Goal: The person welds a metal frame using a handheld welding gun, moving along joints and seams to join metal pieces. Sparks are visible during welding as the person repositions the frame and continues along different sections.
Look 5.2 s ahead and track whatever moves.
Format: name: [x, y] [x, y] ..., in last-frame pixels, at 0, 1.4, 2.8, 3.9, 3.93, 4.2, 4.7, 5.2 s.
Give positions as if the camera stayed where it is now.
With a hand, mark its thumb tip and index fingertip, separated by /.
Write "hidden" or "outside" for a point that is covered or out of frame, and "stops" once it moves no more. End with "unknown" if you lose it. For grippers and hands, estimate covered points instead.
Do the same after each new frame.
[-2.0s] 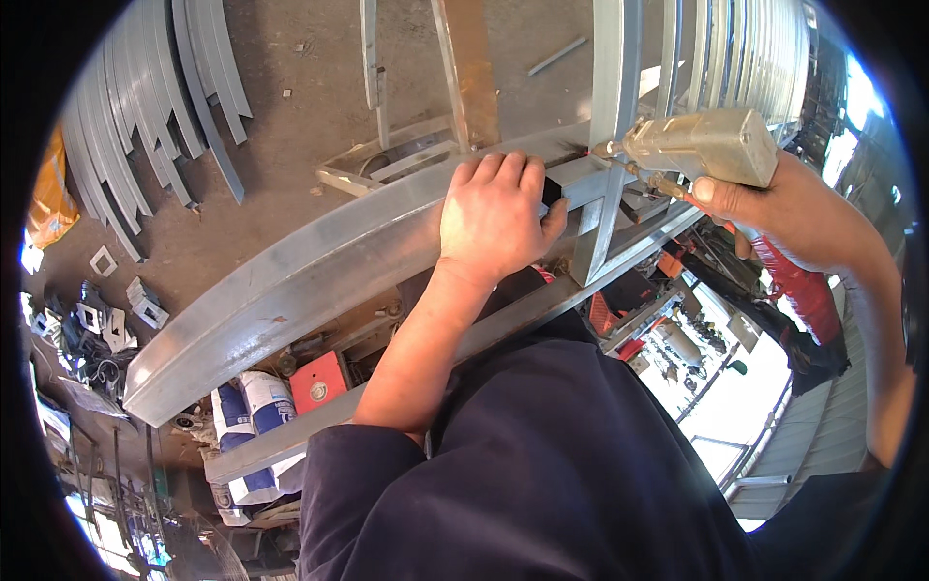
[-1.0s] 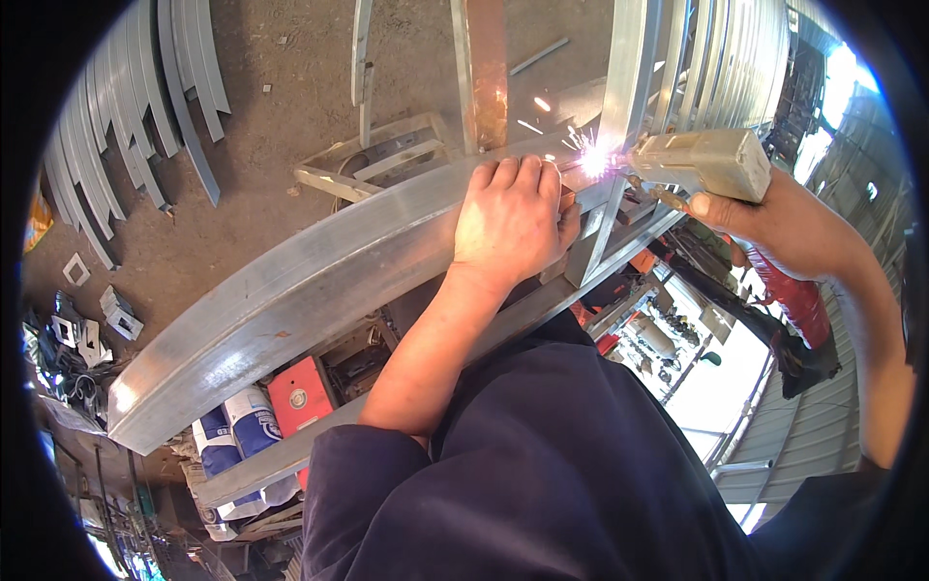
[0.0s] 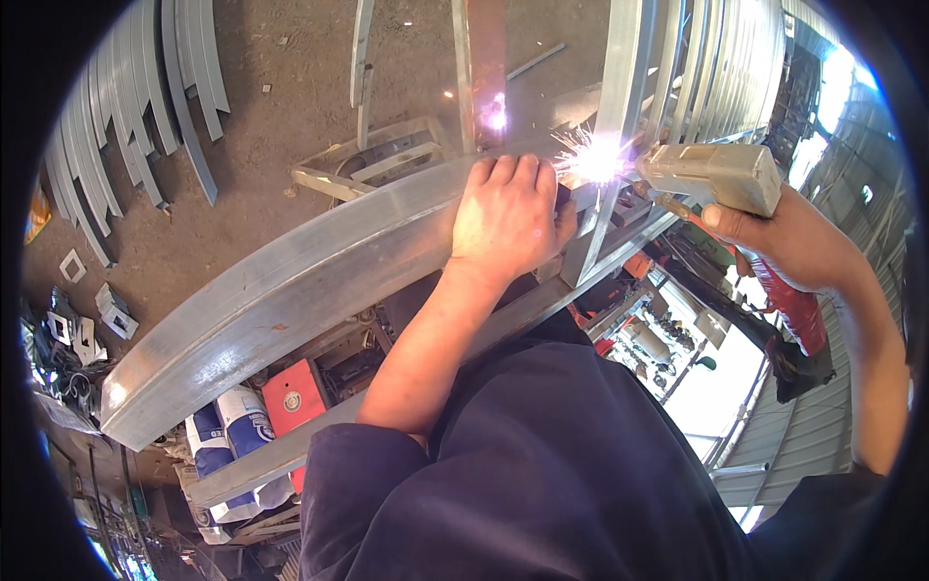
handheld welding gun: [718, 176] [755, 231] [644, 230] [642, 234] [642, 234] [641, 236] [647, 244] [645, 246]
small black piece: [562, 196] [545, 188] hidden hidden hidden hidden hidden hidden
left hand: [563, 202]/[541, 172] [552, 199]/[530, 162] [614, 148]/[611, 126] [603, 140]/[603, 118] stops
right hand: [701, 213]/[708, 200] [753, 280]/[743, 246] [651, 254]/[626, 234] [644, 254]/[626, 240] [644, 254]/[626, 241] [642, 257]/[624, 240] [651, 264]/[630, 245] [648, 266]/[628, 249]

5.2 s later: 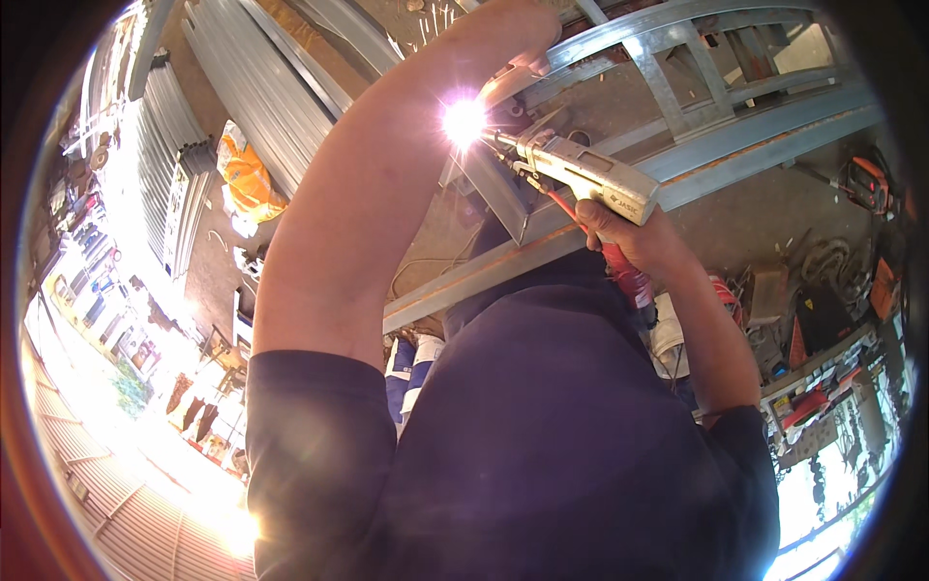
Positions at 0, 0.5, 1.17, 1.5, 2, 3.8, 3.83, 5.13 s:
handheld welding gun: [591, 176] [679, 187] [878, 394] hidden hidden hidden outside outside
small black piece: hidden [370, 93] [569, 293] [599, 273] [676, 261] hidden hidden [442, 15]
left hand: [545, 70]/[544, 48] [409, 79]/[395, 93] [574, 300]/[577, 284] [612, 284]/[607, 264] [694, 270]/[683, 245] [455, 22]/[444, 36] [459, 21]/[448, 34] [468, 27]/[460, 32]
right hand: [577, 202]/[572, 187] [665, 222]/[658, 196] [846, 369]/[858, 345] unknown

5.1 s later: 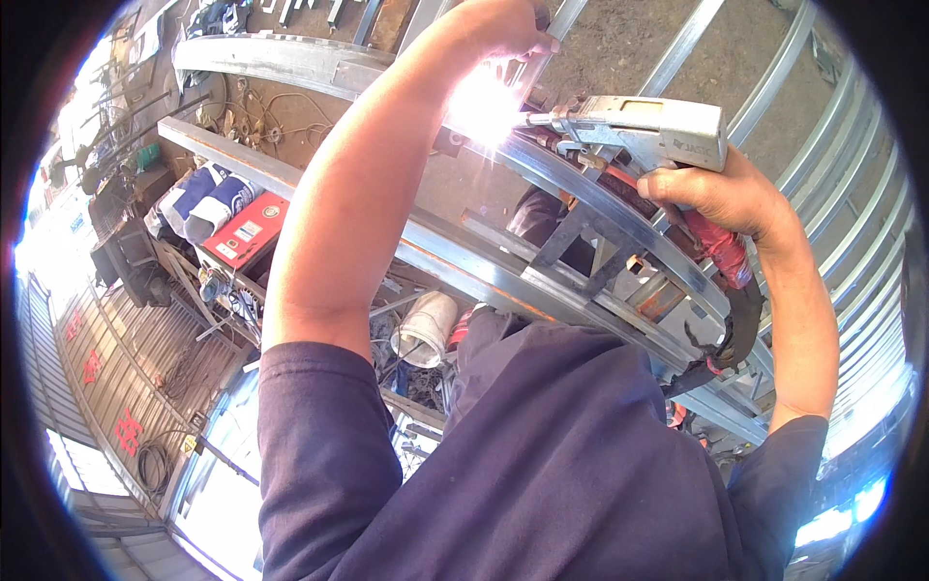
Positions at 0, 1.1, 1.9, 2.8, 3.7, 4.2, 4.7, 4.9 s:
handheld welding gun: [646, 131] [659, 141] [723, 212] [724, 214] [745, 233] [762, 274] stops
small black piece: [541, 17] [540, 18] [626, 71] [625, 69] [621, 67] [697, 137] [692, 130] [692, 130]
left hand: [538, 47]/[531, 38] [540, 43]/[526, 35] [634, 99]/[622, 76] [635, 95]/[626, 80] [629, 95]/[619, 75] [694, 165]/[681, 138] stops
right hand: [650, 189]/[631, 156] [662, 199]/[643, 159] [722, 264]/[708, 216] [721, 265]/[706, 212] [741, 281]/[727, 232] [756, 318]/[747, 271] stops

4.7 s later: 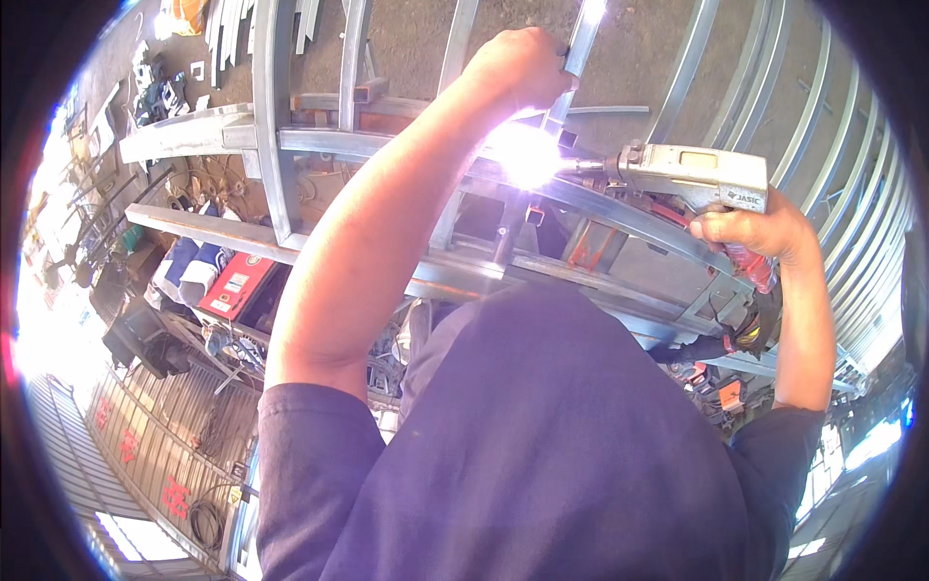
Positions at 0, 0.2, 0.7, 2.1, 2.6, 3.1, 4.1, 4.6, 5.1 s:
handheld welding gun: [695, 174] [691, 176] [692, 180] [701, 189] [742, 187] [699, 187] [698, 188] [702, 193] [711, 195]
small black piece: [563, 52] [563, 52] [564, 54] [564, 54] [527, 34] [437, 267] [433, 290] stops
left hand: [570, 85]/[549, 66] [572, 84]/[551, 67] [571, 86]/[553, 72] [569, 86]/[553, 66] [550, 51]/[522, 43] [449, 258]/[443, 248] [448, 281]/[437, 259] stops
right hand: [702, 231]/[678, 183] [699, 231]/[677, 184] [697, 234]/[674, 179] [704, 240]/[684, 187] [734, 244]/[713, 197] [706, 235]/[676, 189] [703, 238]/[677, 190] [706, 244]/[685, 200] [714, 246]/[695, 214]

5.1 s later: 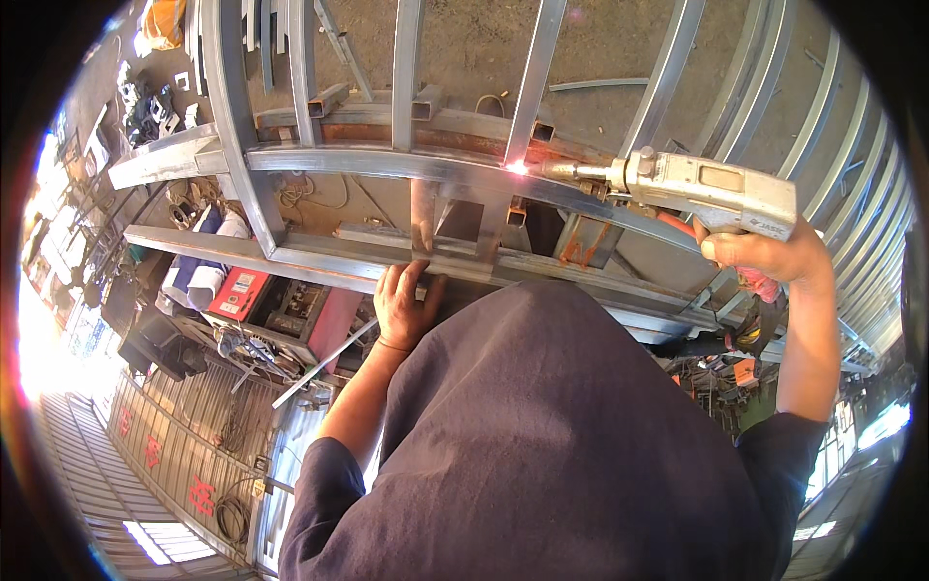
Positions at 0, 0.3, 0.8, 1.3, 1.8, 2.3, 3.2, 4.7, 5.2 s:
handheld welding gun: [711, 190] [710, 194] [710, 196] [712, 195] [782, 259] [755, 229] [746, 219] [800, 258] [781, 246]
small black piece: [421, 290] [422, 291] [421, 292] [421, 291] [438, 262] [625, 51] hidden hidden hidden
left hand: [438, 278]/[425, 261] [439, 282]/[425, 261] [439, 281]/[424, 263] [437, 280]/[424, 261] [455, 261]/[450, 244] [637, 84]/[614, 59] [653, 93]/[616, 78] [725, 109]/[692, 81] [706, 121]/[693, 96]
right hand: [714, 249]/[694, 210] [715, 252]/[685, 199] [710, 255]/[684, 193] [713, 254]/[688, 199] [773, 308]/[768, 269] [754, 290]/[745, 236] [750, 274]/[732, 218] [790, 305]/[790, 259] [781, 293]/[779, 252]

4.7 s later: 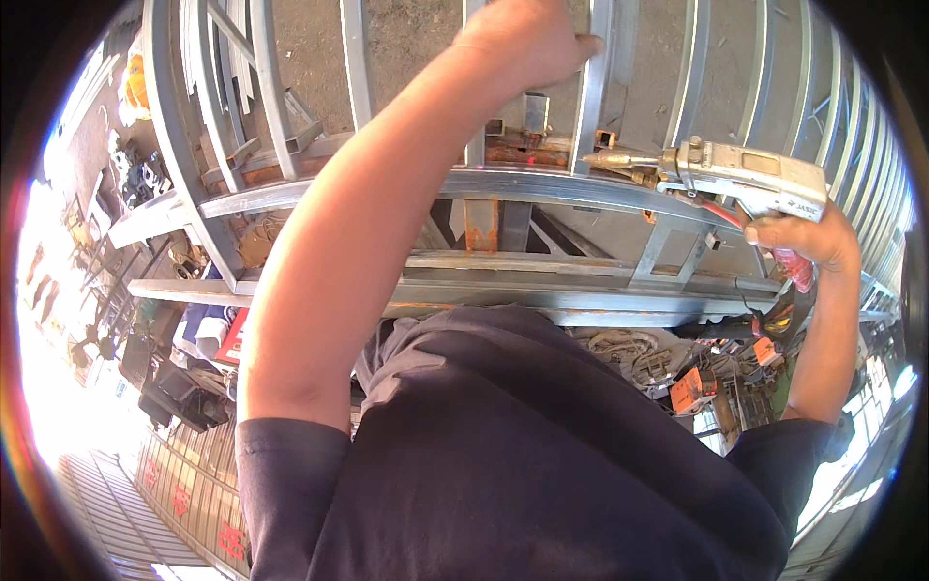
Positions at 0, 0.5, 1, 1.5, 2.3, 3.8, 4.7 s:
handheld welding gun: [749, 177] [724, 172] [723, 171] [724, 173] [732, 178] [422, 313] [379, 277]
left hand: [583, 38]/[546, 28] [589, 65]/[572, 47] [587, 64]/[572, 45] [586, 63]/[574, 46] [586, 63]/[577, 46] [403, 232]/[329, 199] [411, 233]/[336, 196]
right hand: [751, 237]/[740, 184] [737, 227]/[727, 183] [738, 226]/[718, 185] [736, 228]/[718, 185] [745, 234]/[730, 195] [444, 342]/[410, 289] [402, 297]/[358, 256]

